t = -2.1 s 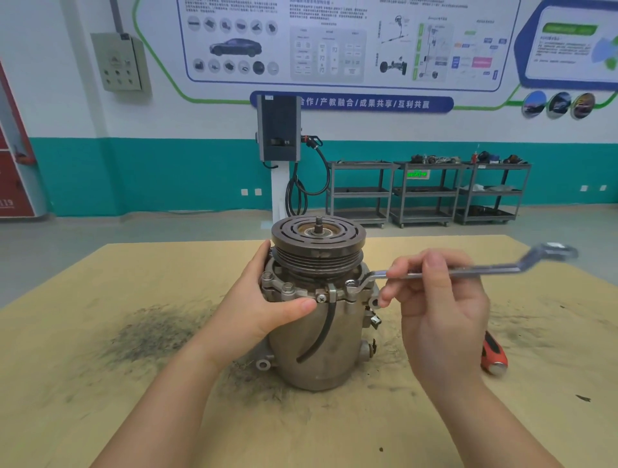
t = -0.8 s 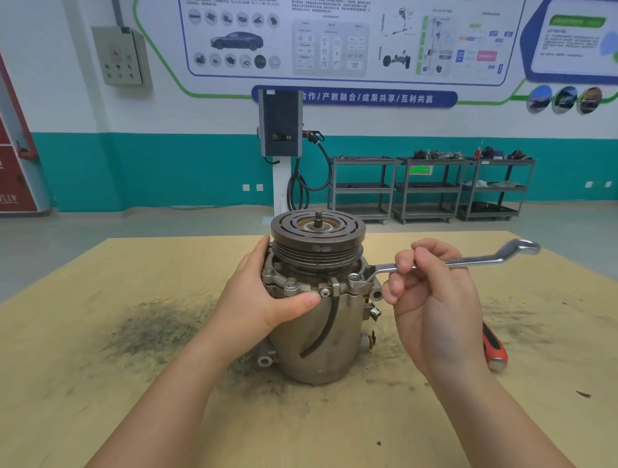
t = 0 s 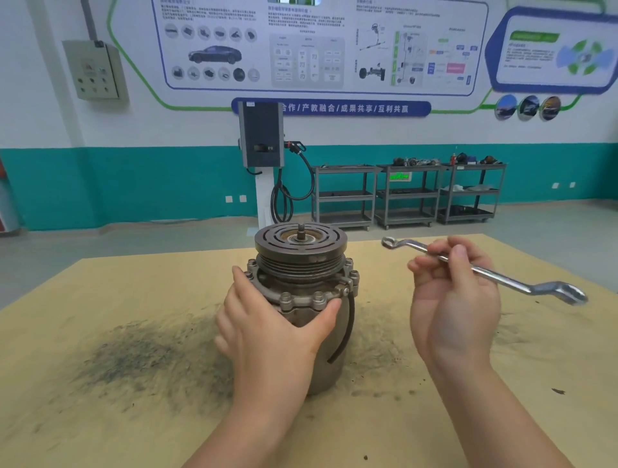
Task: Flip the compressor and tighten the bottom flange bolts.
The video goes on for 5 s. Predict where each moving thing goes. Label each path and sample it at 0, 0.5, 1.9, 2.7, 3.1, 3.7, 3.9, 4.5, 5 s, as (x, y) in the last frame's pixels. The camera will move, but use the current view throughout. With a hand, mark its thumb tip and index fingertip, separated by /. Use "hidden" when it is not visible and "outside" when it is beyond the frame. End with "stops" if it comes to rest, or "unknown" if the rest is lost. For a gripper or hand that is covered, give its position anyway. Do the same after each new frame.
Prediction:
chrome offset ring wrench: (473, 268) (433, 266) (442, 288) (439, 270) (417, 258) (423, 260) (436, 270) (426, 260) (420, 261)
left hand: (339, 298)/(228, 259) (317, 288)/(234, 258) (311, 305)/(273, 265) (313, 305)/(271, 264) (304, 304)/(269, 263) (305, 302)/(268, 262) (304, 301)/(268, 261) (311, 299)/(252, 275) (313, 315)/(256, 250)
right hand: (450, 248)/(447, 240) (410, 254)/(409, 247) (394, 267)/(388, 254) (414, 253)/(410, 240) (409, 237)/(403, 243) (414, 244)/(414, 246) (424, 251)/(423, 255) (424, 242)/(419, 249) (417, 243)/(414, 249)

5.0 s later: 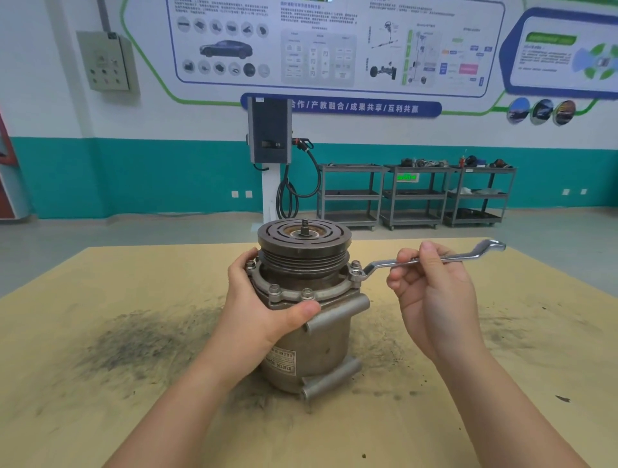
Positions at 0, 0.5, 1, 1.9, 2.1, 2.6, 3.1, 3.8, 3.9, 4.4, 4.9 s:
chrome offset ring wrench: (427, 261) (422, 298) (424, 261) (460, 297) (441, 264) (439, 271) (468, 270) (430, 301) (400, 310) (434, 265) (441, 271)
left hand: (317, 311)/(261, 244) (329, 308)/(261, 248) (321, 299)/(255, 235) (317, 298)/(253, 238) (313, 298)/(257, 238) (316, 297)/(254, 232) (307, 302)/(270, 241) (302, 303)/(272, 242) (304, 304)/(270, 240) (300, 305)/(276, 242) (298, 303)/(276, 244)
right hand: (425, 242)/(421, 248) (408, 272)/(391, 271) (417, 250)/(418, 247) (433, 259)/(419, 254) (437, 250)/(434, 249) (425, 254)/(419, 256) (461, 248)/(452, 244) (403, 265)/(389, 271) (374, 281)/(353, 281) (419, 259)/(421, 251) (420, 265)/(423, 257)

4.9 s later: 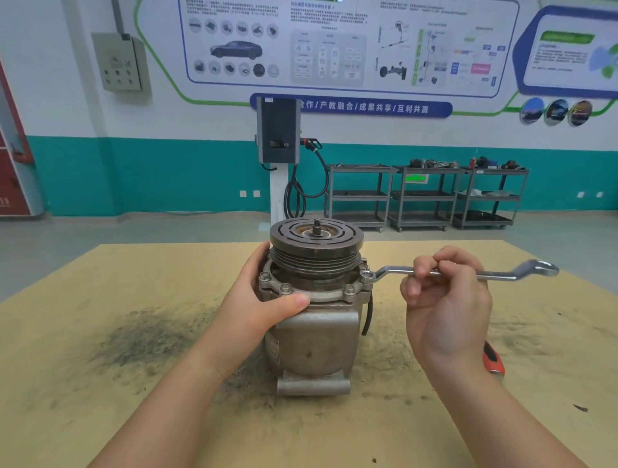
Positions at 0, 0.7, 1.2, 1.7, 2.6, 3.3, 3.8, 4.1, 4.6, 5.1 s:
chrome offset ring wrench: (456, 274) (457, 274) (446, 267) (421, 254) (452, 261) (458, 279) (482, 272) (449, 260) (461, 269) (497, 278)
left hand: (309, 303)/(287, 243) (361, 306)/(263, 266) (302, 302)/(286, 244) (303, 309)/(287, 246) (317, 308)/(285, 238) (313, 305)/(284, 239) (314, 304)/(286, 241) (321, 298)/(281, 239) (319, 304)/(277, 237) (321, 303)/(275, 240)
right hand: (434, 267)/(437, 259) (440, 264)/(445, 251) (422, 257)/(424, 247) (413, 244)/(408, 233) (454, 240)/(431, 250) (448, 255)/(434, 268) (474, 246)/(449, 256) (442, 243)/(431, 253) (441, 252)/(434, 261) (473, 253)/(456, 254)

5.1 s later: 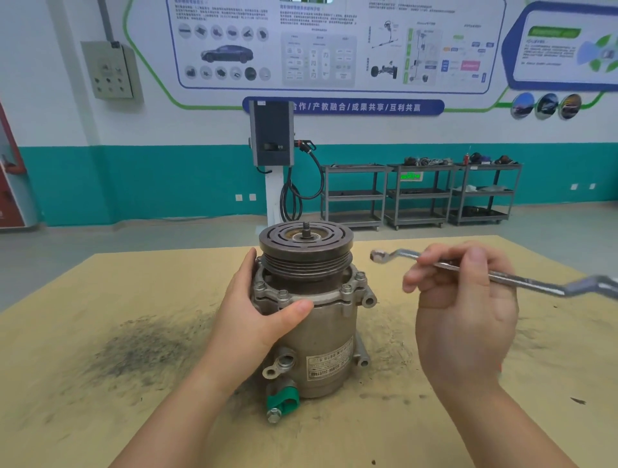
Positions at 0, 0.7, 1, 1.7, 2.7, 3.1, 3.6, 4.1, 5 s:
chrome offset ring wrench: (488, 275) (440, 258) (421, 253) (364, 324) (453, 288) (462, 267) (431, 257) (442, 260) (433, 261)
left hand: (315, 306)/(268, 244) (343, 303)/(242, 250) (338, 304)/(244, 250) (341, 306)/(250, 252) (315, 302)/(258, 241) (320, 308)/(262, 242) (321, 306)/(267, 242) (322, 300)/(270, 245) (309, 287)/(288, 247)
right hand: (463, 250)/(447, 252) (426, 245)/(422, 245) (410, 244)/(407, 244) (342, 293)/(335, 299) (432, 258)/(407, 262) (452, 249)/(436, 249) (418, 242)/(407, 245) (425, 243)/(412, 250) (422, 245)/(412, 251)

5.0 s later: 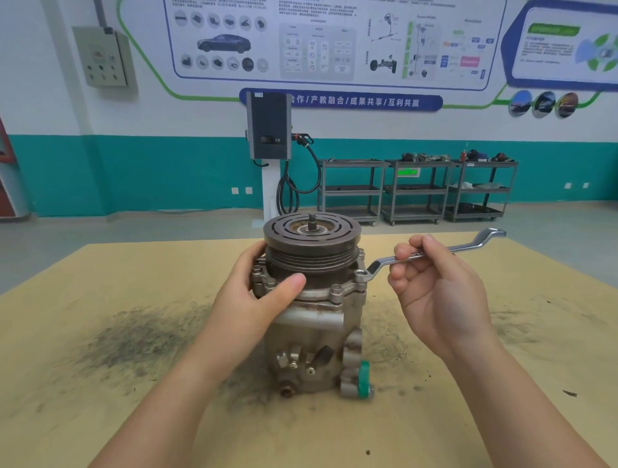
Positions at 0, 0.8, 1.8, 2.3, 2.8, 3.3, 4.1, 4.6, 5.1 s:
grey metal compressor with pulley: (312, 305) (312, 306) (314, 306) (323, 306) (331, 307) (323, 309) (328, 310) (326, 305) (315, 293)
chrome offset ring wrench: (431, 254) (471, 263) (455, 264) (502, 263) (440, 260) (464, 267) (491, 276) (481, 261) (425, 255)
left hand: (306, 277)/(285, 238) (316, 284)/(277, 248) (327, 309)/(225, 211) (370, 303)/(234, 213) (303, 273)/(280, 233) (312, 298)/(301, 236) (319, 300)/(266, 226) (319, 296)/(261, 221) (317, 281)/(259, 215)
right hand: (421, 237)/(410, 243) (468, 244)/(452, 245) (439, 245)/(427, 253) (484, 239)/(473, 239) (426, 245)/(422, 230) (453, 247)/(458, 243) (476, 253)/(471, 254) (475, 239)/(470, 243) (418, 237)/(410, 243)

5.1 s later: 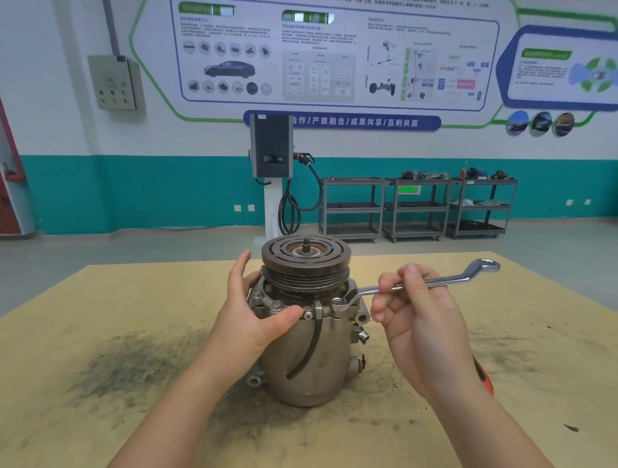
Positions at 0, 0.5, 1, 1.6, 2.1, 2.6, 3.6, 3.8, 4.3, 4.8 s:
chrome offset ring wrench: (415, 285) (433, 330) (440, 288) (449, 304) (491, 309) (430, 286) (483, 300) (431, 291) (415, 285) (452, 284)
left hand: (307, 312)/(253, 243) (310, 317)/(246, 241) (339, 321)/(247, 270) (338, 326)/(239, 264) (352, 315)/(247, 272) (317, 313)/(285, 254) (332, 312)/(256, 261) (340, 308)/(242, 273) (300, 332)/(277, 274) (306, 329)/(269, 274)
right hand: (408, 266)/(400, 273) (398, 293)/(389, 298) (438, 269)/(430, 276) (431, 278)/(427, 283) (465, 275)/(464, 277) (416, 269)/(415, 266) (449, 274)/(455, 259) (415, 279)/(418, 267) (394, 272)/(399, 268) (430, 261)/(433, 262)

